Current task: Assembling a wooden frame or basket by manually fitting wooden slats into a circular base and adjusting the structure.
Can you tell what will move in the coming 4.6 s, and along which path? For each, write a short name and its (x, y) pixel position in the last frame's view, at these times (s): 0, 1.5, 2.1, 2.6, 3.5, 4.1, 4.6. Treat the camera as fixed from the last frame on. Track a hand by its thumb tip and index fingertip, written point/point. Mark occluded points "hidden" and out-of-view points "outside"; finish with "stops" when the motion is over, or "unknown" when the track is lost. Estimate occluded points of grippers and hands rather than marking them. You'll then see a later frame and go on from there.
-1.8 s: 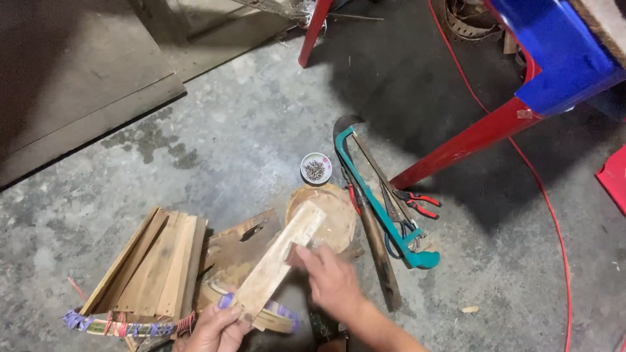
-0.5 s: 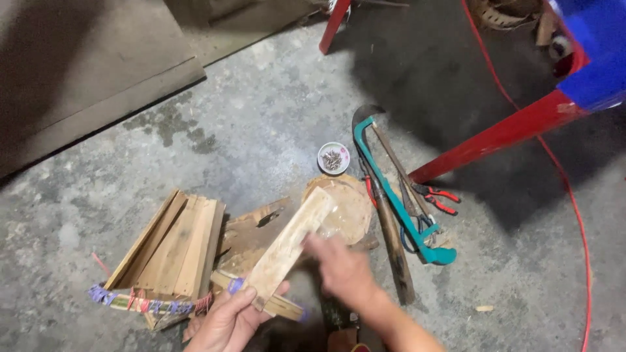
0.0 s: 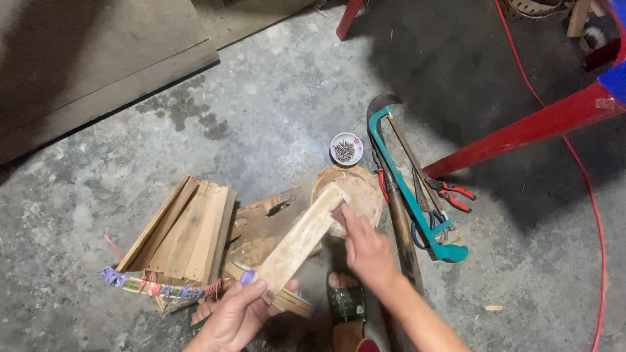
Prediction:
purple-wrapped bamboo hoop with a single slat: (287, 258) (284, 285) (272, 248) stops
folded reddish-brown sandpaper: (339, 212) (302, 258) (315, 231) (296, 228) (289, 236) (314, 218) (315, 215)
left hand: (263, 287)/(278, 264) (293, 318)/(300, 288) (266, 275)/(273, 256) (266, 274)/(271, 259) (266, 274)/(267, 259) (262, 279)/(263, 260) (262, 273)/(265, 265)
right hand: (353, 234)/(347, 205) (328, 281)/(305, 260) (328, 244)/(317, 221) (310, 246)/(295, 221) (303, 246)/(284, 229) (326, 237)/(323, 207) (329, 233)/(312, 214)

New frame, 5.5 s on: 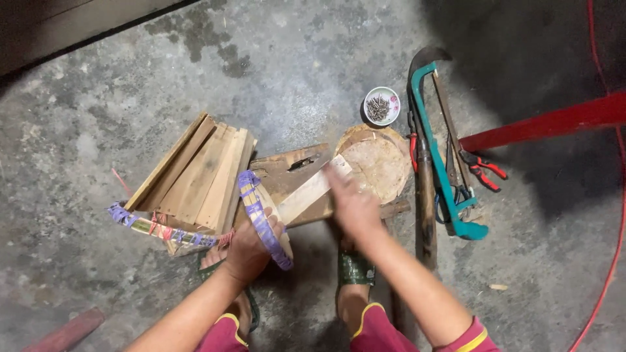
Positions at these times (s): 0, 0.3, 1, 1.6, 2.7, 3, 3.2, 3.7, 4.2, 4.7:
purple-wrapped bamboo hoop with a single slat: (290, 208) (289, 208) (290, 209) (288, 206) (291, 210) (293, 206) (298, 215) (301, 213) (307, 218) (312, 217)
folded reddish-brown sandpaper: (332, 173) (339, 164) (317, 196) (326, 182) (331, 183) (362, 181) (359, 190) (365, 187) (386, 201) (341, 212)
left hand: (279, 225)/(282, 223) (280, 225)/(281, 223) (280, 226)/(282, 223) (273, 231)/(281, 220) (278, 229)/(283, 223) (284, 225)/(293, 214) (295, 238)/(306, 229) (305, 238)/(310, 225) (320, 244)/(327, 227) (322, 249)/(326, 240)
right hand: (338, 186)/(319, 165) (354, 183)/(337, 160) (331, 212)/(310, 191) (334, 201)/(322, 176) (344, 203)/(324, 179) (366, 199)/(369, 170) (369, 214)/(368, 186) (377, 205)/(371, 183) (378, 216)/(379, 190) (349, 232)/(335, 210)

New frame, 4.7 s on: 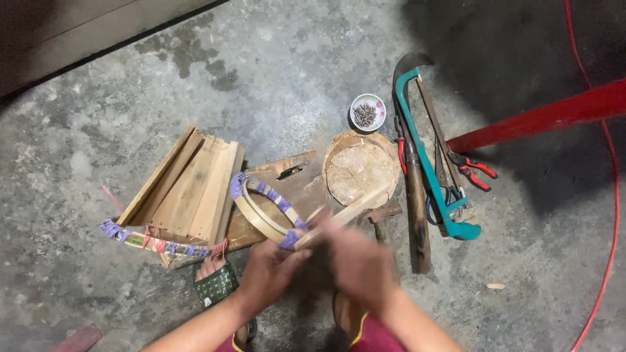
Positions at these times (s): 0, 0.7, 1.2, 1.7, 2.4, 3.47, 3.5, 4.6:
purple-wrapped bamboo hoop with a single slat: (296, 225) (318, 236) (321, 240) (313, 240) (309, 238) (306, 250) (313, 248) (381, 217)
wooden slat basket frame with multicolor-wrapped hoop: (180, 196) (180, 196) (180, 196) (180, 196) (180, 196) (180, 196) (180, 196) (195, 198)
folded reddish-brown sandpaper: (319, 218) (325, 255) (310, 259) (302, 258) (306, 243) (375, 214) stops
left hand: (307, 256)/(312, 246) (283, 238)/(308, 237) (289, 251)/(314, 258) (287, 255)/(314, 255) (286, 255)/(312, 240) (294, 277)/(299, 254) (292, 276)/(299, 251) (202, 255)/(199, 248)
right hand: (331, 237)/(317, 216) (344, 268)/(333, 259) (328, 280)/(320, 265) (312, 268)/(302, 257) (306, 256)/(301, 239) (361, 247)/(354, 224) (353, 257)/(343, 232) (368, 231)/(357, 225)

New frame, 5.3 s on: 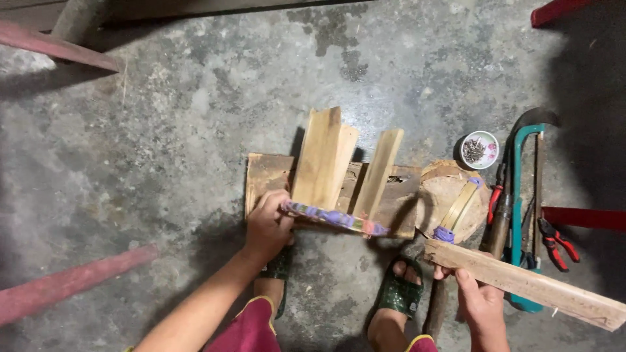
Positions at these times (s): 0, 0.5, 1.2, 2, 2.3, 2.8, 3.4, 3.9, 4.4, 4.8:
purple-wrapped bamboo hoop with a single slat: (474, 262) (456, 262) (464, 126) (499, 96) (489, 113) (453, 107) (408, 113) (399, 122) (368, 127) (374, 109)
wooden slat basket frame with multicolor-wrapped hoop: (337, 174) (331, 175) (320, 174) (320, 173) (323, 173) (330, 178) (329, 179) (332, 175) (323, 170) (328, 165)
left hand: (290, 212)/(289, 197) (279, 213)/(280, 196) (298, 228)/(283, 180) (285, 199)/(295, 177) (292, 211)/(288, 175) (301, 204)/(296, 183) (302, 207)/(296, 186) (294, 193)/(304, 163) (288, 188)/(298, 156) (291, 188)/(295, 156)
right hand: (459, 271)/(459, 256) (440, 277)/(440, 259) (475, 136)/(468, 130) (507, 109)/(530, 67) (440, 102)/(490, 83) (463, 92)/(468, 79) (412, 109)/(409, 95) (403, 126)/(393, 110) (396, 112)/(382, 96) (381, 119)/(382, 97)

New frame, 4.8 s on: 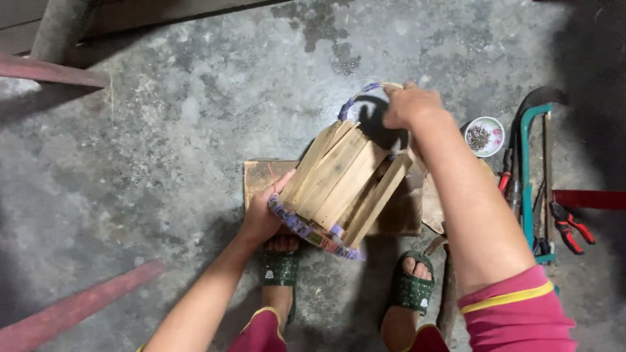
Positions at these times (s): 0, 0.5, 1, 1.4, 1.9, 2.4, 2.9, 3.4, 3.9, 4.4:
purple-wrapped bamboo hoop with a single slat: (377, 106) (448, 120) (457, 138) (518, 142) (432, 178) (421, 179) (451, 163) (466, 191) (463, 197) (413, 192)
wooden slat basket frame with multicolor-wrapped hoop: (335, 188) (328, 187) (319, 199) (320, 203) (316, 208) (320, 207) (317, 210) (338, 191) (341, 203) (328, 193)
left hand: (294, 203)/(296, 168) (294, 193)/(296, 159) (284, 197)/(263, 149) (288, 211)/(287, 205) (323, 201)/(327, 207) (309, 206)/(306, 213) (299, 249)/(309, 258) (300, 213)/(301, 205) (298, 194)/(290, 176) (277, 200)/(277, 174)
right hand: (384, 117)/(384, 92) (452, 139)/(463, 119) (467, 175)/(465, 173) (452, 142)/(458, 127) (387, 180)/(382, 176) (452, 172)/(438, 124) (430, 157)/(425, 138) (439, 185)/(428, 170) (442, 199)/(430, 185) (395, 179)/(394, 150)

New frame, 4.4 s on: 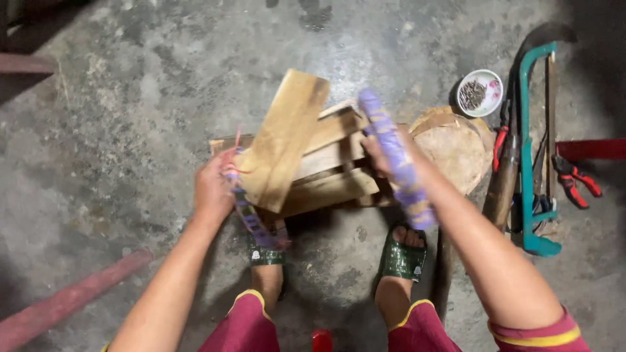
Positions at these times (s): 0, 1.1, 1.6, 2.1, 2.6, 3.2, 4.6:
purple-wrapped bamboo hoop with a single slat: (381, 154) (365, 159) (373, 159) (371, 161) (368, 162) (371, 168) (377, 119)
wooden slat basket frame with multicolor-wrapped hoop: (293, 161) (304, 146) (314, 143) (324, 142) (322, 143) (312, 156) (320, 156)
left hand: (238, 172)/(234, 145) (263, 184)/(261, 175) (266, 180)/(271, 176) (277, 176)/(276, 169) (275, 179)/(276, 172) (282, 186)/(266, 170) (310, 203)/(298, 207)
right hand: (361, 142)/(360, 109) (358, 148)/(363, 141) (361, 161)/(382, 153) (355, 161)/(373, 158) (348, 164)/(376, 161) (403, 143)/(402, 119) (396, 182)/(387, 192)

